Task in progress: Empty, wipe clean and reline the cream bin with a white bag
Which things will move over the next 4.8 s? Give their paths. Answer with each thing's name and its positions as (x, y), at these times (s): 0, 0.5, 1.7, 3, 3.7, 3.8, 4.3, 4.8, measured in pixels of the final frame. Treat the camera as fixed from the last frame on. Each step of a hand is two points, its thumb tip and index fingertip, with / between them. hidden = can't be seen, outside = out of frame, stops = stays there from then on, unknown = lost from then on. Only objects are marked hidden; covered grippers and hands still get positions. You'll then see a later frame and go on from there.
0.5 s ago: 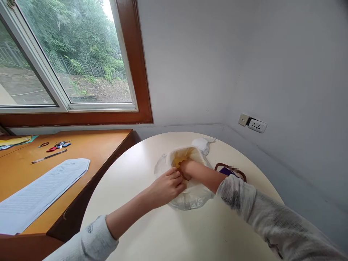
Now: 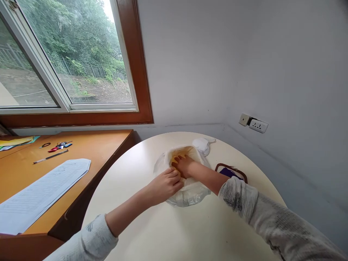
small cream plastic bin: (183, 170) (182, 169) (175, 169) (170, 166) stops
translucent white bin liner bag: (184, 179) (184, 179) (179, 183) (174, 182) stops
brown bin rim ring: (231, 175) (231, 175) (228, 173) (181, 146) (172, 150) (171, 149) (168, 156) (171, 153)
left hand: (179, 185)/(178, 188) (178, 183)/(176, 187) (174, 173)/(176, 174) (155, 160)/(160, 150) (157, 149)/(159, 143) (159, 151)/(159, 140) (156, 148)/(160, 141) (157, 146)/(158, 137)
right hand: (180, 176)/(173, 166) (181, 171)/(178, 171) (230, 178)/(232, 182) (190, 156)/(187, 158) (176, 163)/(175, 166) (175, 163)/(173, 166) (188, 146)/(184, 135) (189, 146)/(184, 143)

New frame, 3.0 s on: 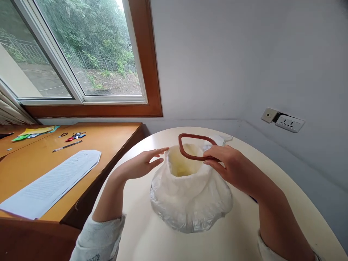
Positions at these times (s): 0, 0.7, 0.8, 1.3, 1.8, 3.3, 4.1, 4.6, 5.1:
small cream plastic bin: (185, 174) (185, 174) (185, 174) (185, 174) (185, 174) (185, 174) (185, 174) (187, 175) (189, 183)
translucent white bin liner bag: (189, 192) (189, 192) (189, 192) (189, 192) (189, 192) (189, 192) (189, 192) (187, 194) (188, 203)
brown bin rim ring: (198, 147) (187, 151) (184, 150) (182, 161) (185, 155) (187, 161) (186, 162) (187, 162) (187, 172)
dark purple cloth: (259, 187) (259, 187) (259, 187) (259, 187) (259, 187) (259, 187) (259, 187) (259, 187) (246, 183)
left hand: (164, 160)/(170, 148) (166, 148)/(169, 140) (169, 151)/(168, 136) (165, 146)/(170, 138) (167, 144)/(168, 133) (177, 179)/(172, 170) (180, 182)/(171, 173) (179, 182)/(169, 172) (169, 177)/(170, 168)
right hand: (208, 160)/(204, 162) (191, 168)/(189, 171) (189, 168)/(186, 171) (208, 147)/(202, 133) (207, 146)/(200, 141) (208, 156)/(200, 155) (207, 158)/(200, 153) (211, 162)/(205, 150) (245, 182)/(241, 180)

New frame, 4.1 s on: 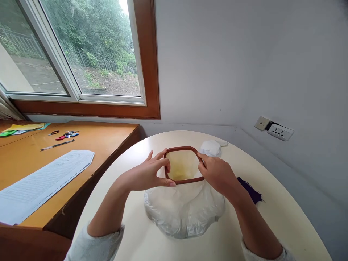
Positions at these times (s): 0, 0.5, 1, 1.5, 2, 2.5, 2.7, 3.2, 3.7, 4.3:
small cream plastic bin: (183, 177) (186, 178) (186, 186) (188, 179) (192, 186) (228, 186) (248, 190) (255, 174) (254, 178) (252, 182)
translucent white bin liner bag: (184, 196) (184, 198) (185, 206) (190, 199) (198, 200) (222, 194) (239, 196) (249, 178) (250, 190) (244, 189)
brown bin rim ring: (184, 165) (184, 165) (184, 175) (187, 167) (189, 175) (231, 175) (252, 177) (260, 163) stops
dark purple cloth: (250, 191) (250, 191) (241, 188) (240, 188) (247, 191) (268, 217) (276, 237) (276, 241) (279, 247) (279, 247)
left hand: (177, 185)/(168, 176) (177, 185)/(167, 175) (167, 180)/(168, 171) (187, 189)/(173, 192) (185, 197)/(182, 199) (253, 207)/(235, 204) (279, 208)/(259, 205) (284, 187)/(271, 182) (286, 184)/(271, 183) (234, 178)/(235, 179)
right hand: (204, 162)/(197, 157) (208, 167)/(202, 154) (239, 188)/(235, 185) (239, 189)/(235, 186) (239, 195)/(237, 183) (260, 228)/(255, 208) (268, 247)/(262, 224) (278, 249)/(269, 231) (244, 222)/(230, 208) (242, 230)/(234, 215)

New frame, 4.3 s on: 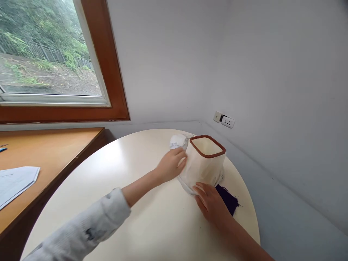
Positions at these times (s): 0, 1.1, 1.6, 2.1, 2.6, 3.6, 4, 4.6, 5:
small cream plastic bin: (205, 161) (205, 161) (205, 161) (205, 161) (205, 161) (205, 161) (203, 160) (196, 139) (147, 157)
translucent white bin liner bag: (202, 168) (202, 168) (202, 168) (202, 168) (202, 168) (202, 168) (196, 168) (182, 150) (140, 172)
brown bin rim ring: (208, 146) (208, 146) (208, 146) (208, 146) (208, 146) (208, 146) (207, 147) (203, 127) (149, 145)

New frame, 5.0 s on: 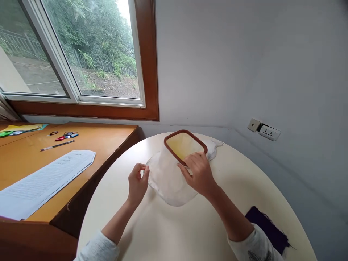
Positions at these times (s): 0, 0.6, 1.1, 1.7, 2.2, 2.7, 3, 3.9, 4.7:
small cream plastic bin: (182, 159) (172, 166) (172, 166) (171, 167) (171, 167) (170, 166) (171, 165) (172, 165) (177, 170)
translucent white bin liner bag: (175, 173) (167, 180) (170, 180) (170, 181) (170, 179) (168, 179) (169, 179) (170, 179) (172, 183)
brown bin rim ring: (185, 148) (173, 155) (173, 154) (179, 151) (220, 148) (231, 174) (227, 176) (224, 180) (230, 183)
left hand: (149, 167)/(146, 173) (163, 173)/(147, 155) (176, 179)/(154, 155) (176, 182)/(153, 156) (175, 179)/(151, 155) stops
right hand: (180, 164)/(184, 168) (168, 170)/(172, 174) (167, 170)/(171, 177) (178, 163)/(181, 171) (215, 162)/(220, 171) (227, 178)/(233, 186) (223, 183)/(229, 193) (222, 183)/(227, 194) (197, 173)/(200, 176)

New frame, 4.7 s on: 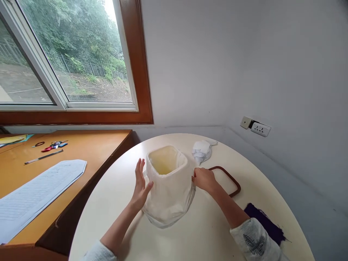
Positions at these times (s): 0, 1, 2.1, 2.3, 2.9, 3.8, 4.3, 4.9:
small cream plastic bin: (167, 175) (167, 175) (167, 175) (167, 175) (169, 168) (171, 162) stops
translucent white bin liner bag: (168, 188) (165, 169) (166, 164) (166, 165) (178, 191) (249, 148) (207, 211) (194, 205)
right hand: (193, 176)/(196, 178) (201, 150)/(200, 154) (223, 149)/(221, 152) (223, 151)/(226, 156) (179, 188)/(178, 156) (283, 132)/(280, 123) (213, 170)/(213, 160) (226, 173)/(225, 169)

